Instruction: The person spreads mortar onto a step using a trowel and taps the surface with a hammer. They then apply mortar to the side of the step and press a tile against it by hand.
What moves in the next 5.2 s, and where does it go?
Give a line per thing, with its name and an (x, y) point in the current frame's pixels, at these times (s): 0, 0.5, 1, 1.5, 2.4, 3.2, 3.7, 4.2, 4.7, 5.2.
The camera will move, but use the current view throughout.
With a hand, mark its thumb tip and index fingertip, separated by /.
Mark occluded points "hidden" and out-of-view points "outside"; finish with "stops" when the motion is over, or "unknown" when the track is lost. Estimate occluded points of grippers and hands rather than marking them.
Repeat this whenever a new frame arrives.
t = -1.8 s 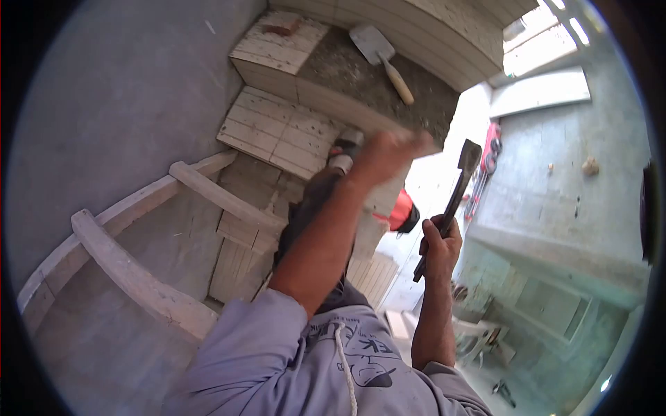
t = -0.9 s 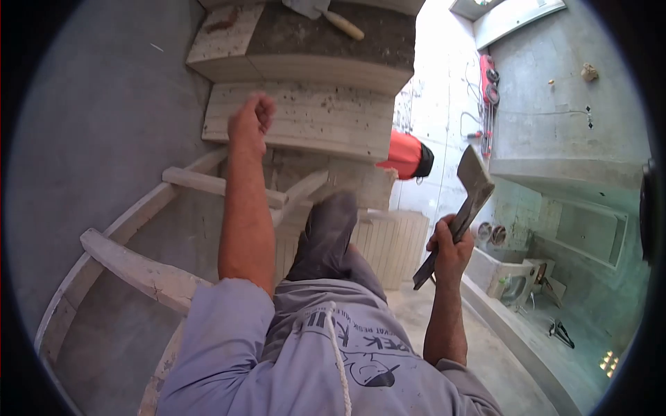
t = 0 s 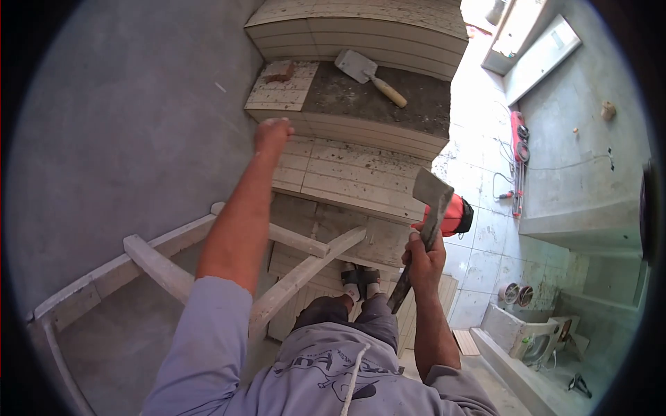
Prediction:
mason's hammer with a flat metal blade and dark handle: (434, 218) (433, 233) (423, 156) (422, 130) (376, 24) (319, 64) (319, 76) (319, 82) (318, 77) (316, 70)
left hand: (289, 120)/(291, 123) (305, 156)/(300, 164) (301, 160)/(300, 167) (317, 151)/(319, 160) (238, 110)/(249, 116) (265, 69)/(271, 75) (280, 67)/(284, 75) (284, 64)/(288, 79) (285, 66)/(291, 82) (283, 63)/(291, 76)
right hand: (416, 237)/(418, 230) (410, 251)/(413, 246) (409, 165)/(407, 171) (409, 140)/(410, 146) (361, 34)/(366, 42) (307, 67)/(308, 73) (308, 78)/(308, 83) (309, 86)/(308, 90) (306, 79)/(304, 85) (305, 72)/(302, 78)

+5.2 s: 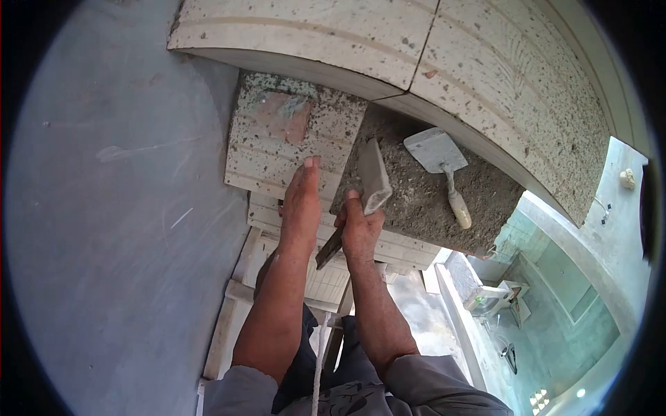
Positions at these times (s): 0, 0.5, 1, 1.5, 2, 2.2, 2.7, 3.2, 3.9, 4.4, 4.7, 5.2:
mason's hammer with a flat metal blade and dark handle: (376, 189) (358, 195) (356, 203) (360, 195) (380, 189) (371, 190) (362, 198) (359, 204) (366, 214) (365, 222) stops
left hand: (305, 162)/(315, 161) (302, 161)/(311, 166) (300, 165)/(304, 167) (315, 171)/(309, 164) (313, 160)/(311, 162) (325, 163)/(321, 160) (324, 156)/(328, 161) (309, 154)/(314, 165) (313, 154)/(315, 168) (289, 143)/(318, 168) (310, 155)/(312, 166) (318, 153)/(319, 169)
right hand: (353, 191)/(347, 205) (339, 199)/(335, 209) (336, 204)/(333, 213) (341, 197)/(337, 207) (352, 198)/(348, 209) (351, 198)/(346, 208) (343, 207)/(340, 218) (338, 212)/(335, 220) (344, 215)/(337, 226) (339, 224)/(335, 234) stops

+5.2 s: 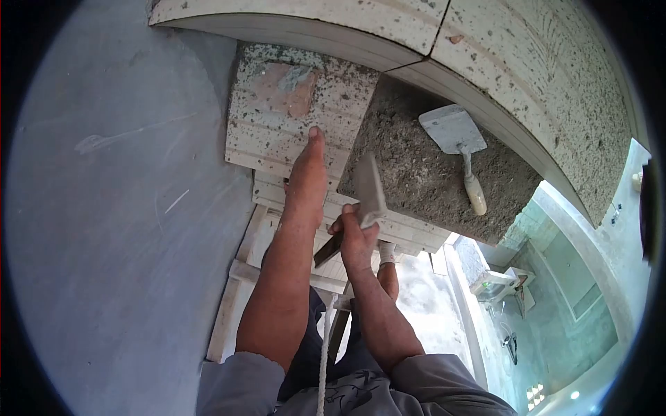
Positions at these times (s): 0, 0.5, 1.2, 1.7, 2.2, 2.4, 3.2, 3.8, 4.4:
mason's hammer with a flat metal blade and dark handle: (371, 202) (373, 201) (385, 183) (393, 154) (396, 125) (394, 120) (390, 116) (408, 113) (401, 112)
left hand: (322, 128)/(325, 145) (294, 120)/(328, 144) (327, 127)/(329, 138) (331, 128)/(338, 134) (323, 120)/(333, 127) (316, 116)/(329, 124) stops
right hand: (345, 205)/(341, 216) (351, 204)/(345, 214) (361, 192)/(355, 205) (368, 165)/(362, 178) (399, 135)/(369, 164) (408, 122)/(373, 153) (404, 114)/(372, 147) (419, 113)/(379, 145) (413, 107)/(375, 138)

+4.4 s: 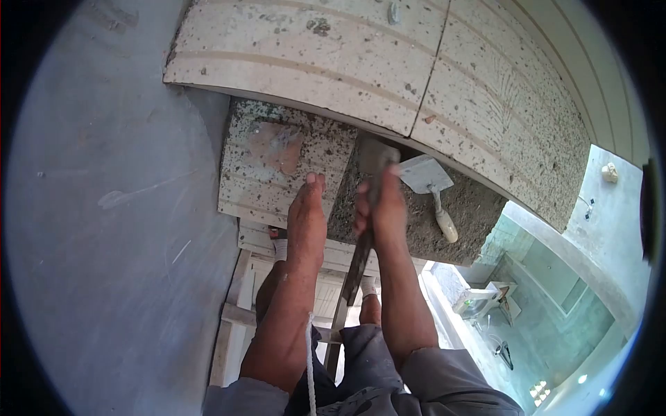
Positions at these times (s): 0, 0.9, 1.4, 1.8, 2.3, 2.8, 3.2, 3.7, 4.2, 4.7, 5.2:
mason's hammer with a flat metal blade and dark handle: (381, 168) (378, 162) (376, 158) (364, 170) (361, 181) (360, 188) (358, 175) (365, 181) (361, 173) (365, 184) (360, 170)
left hand: (311, 176)/(320, 178) (312, 174)/(321, 178) (314, 175)/(324, 178) (318, 177)/(326, 180) (305, 189)/(319, 185) (301, 193)/(320, 188) (305, 193)/(323, 188) (300, 192)/(321, 189) (308, 193)/(324, 190) (303, 191)/(323, 188) (310, 192)/(327, 190)
right hand: (391, 165)/(359, 192) (391, 158)/(360, 188) (392, 151)/(362, 182) (360, 182)/(360, 200) (366, 214)/(379, 196) (364, 223)/(376, 205) (366, 207)/(377, 191) (370, 218)/(382, 199) (368, 207)/(377, 188) (370, 220)/(381, 204) (360, 202)/(374, 188)

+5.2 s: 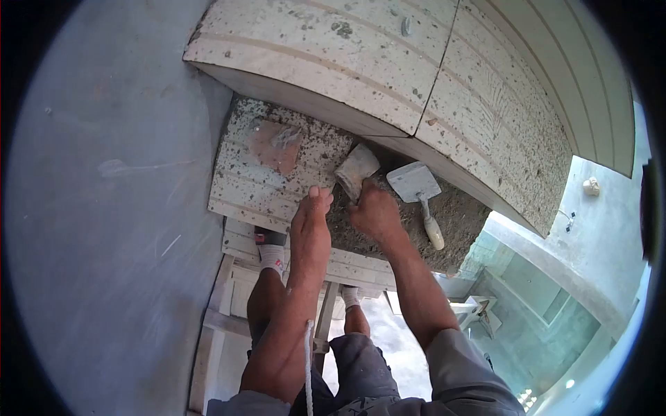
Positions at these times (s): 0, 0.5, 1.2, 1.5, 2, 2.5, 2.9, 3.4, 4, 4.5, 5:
mason's hammer with a flat metal blade and dark handle: (355, 175) (354, 188) (359, 196) (362, 188) (353, 199) (353, 183) (355, 183) (355, 216) (355, 200) (353, 213) (353, 188)
left hand: (312, 188)/(324, 190) (304, 185)/(316, 186) (312, 190)/(323, 191) (311, 189)/(324, 192) (305, 186)/(318, 188) (318, 191)/(327, 192) (317, 191)/(329, 193) (319, 191)/(332, 193) (318, 190)/(328, 191) (320, 189)/(331, 191) (328, 190)/(333, 194)
right hand: (353, 206)/(367, 193) (349, 220)/(363, 207) (370, 231)/(379, 215) (371, 220)/(380, 205) (367, 234)/(375, 218) (366, 216)/(372, 201) (367, 217)/(372, 204) (369, 244)/(372, 234) (370, 232)/(373, 222) (367, 240)/(370, 229) (361, 225)/(370, 210)

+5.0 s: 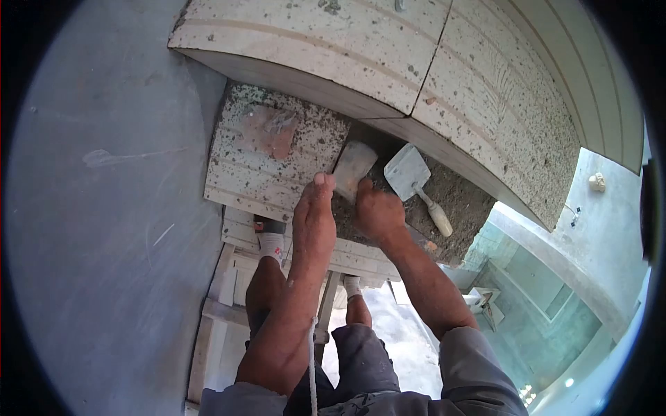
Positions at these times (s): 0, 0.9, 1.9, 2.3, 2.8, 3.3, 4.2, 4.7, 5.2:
mason's hammer with a flat metal blade and dark handle: (352, 175) (354, 188) (359, 168) (356, 175) (354, 160) (360, 172) (344, 193) (367, 196) (370, 184)
left hand: (321, 175)/(329, 180) (311, 170)/(325, 174) (308, 169)/(325, 172) (305, 168)/(323, 172) (312, 173)/(325, 174) (304, 172)/(322, 175) (287, 174)/(307, 173) (278, 199)/(301, 191) (250, 254)/(265, 235)
right hand: (360, 213)/(369, 198) (366, 223)/(373, 205) (373, 199)/(378, 187) (372, 201)/(376, 192) (367, 191)/(372, 183) (376, 201)/(379, 192) (362, 225)/(365, 217) (355, 212)/(361, 210) (363, 197)/(362, 200)

